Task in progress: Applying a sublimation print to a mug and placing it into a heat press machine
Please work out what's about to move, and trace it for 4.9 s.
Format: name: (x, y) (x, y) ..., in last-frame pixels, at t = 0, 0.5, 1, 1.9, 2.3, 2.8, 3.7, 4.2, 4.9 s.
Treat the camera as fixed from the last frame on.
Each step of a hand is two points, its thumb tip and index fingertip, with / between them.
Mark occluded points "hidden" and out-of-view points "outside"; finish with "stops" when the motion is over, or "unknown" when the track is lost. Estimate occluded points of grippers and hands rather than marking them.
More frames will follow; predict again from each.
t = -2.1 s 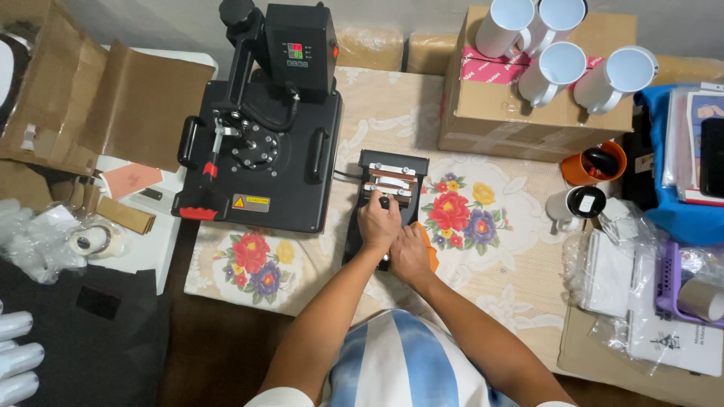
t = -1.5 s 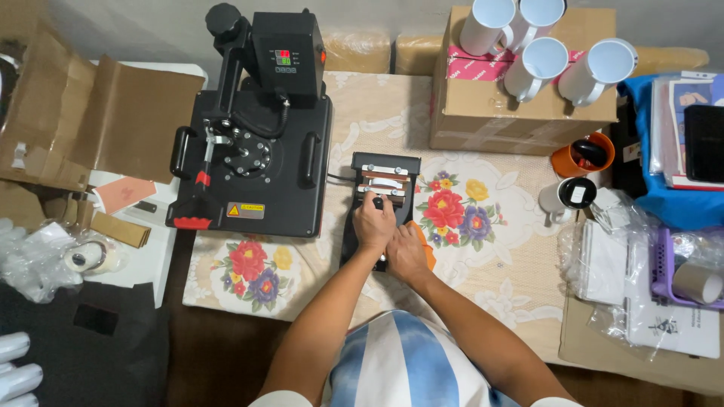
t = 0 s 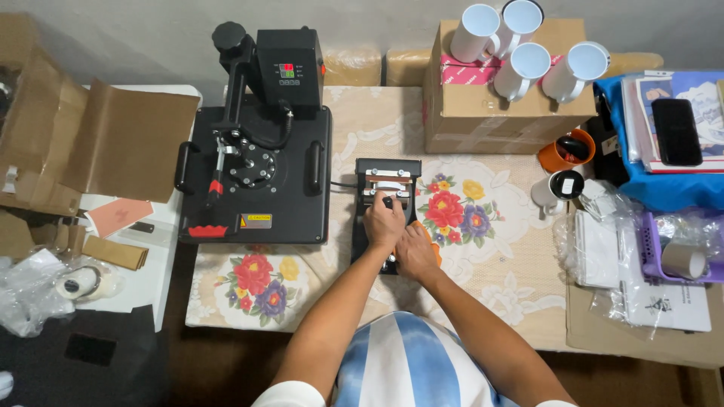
left hand: (392, 195)/(388, 203) (390, 194)/(387, 203) (389, 194)/(387, 204) (389, 194)/(386, 203) (388, 193)/(386, 204) (388, 193)/(386, 204) (389, 195)/(386, 201) (391, 208)/(389, 179) (393, 206)/(387, 175)

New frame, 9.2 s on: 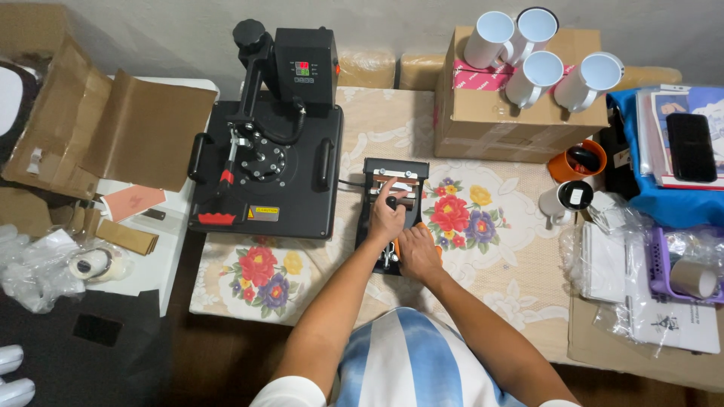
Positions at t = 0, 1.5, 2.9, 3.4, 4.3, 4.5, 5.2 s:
left hand: (399, 210)/(398, 177) (405, 191)/(402, 199) stops

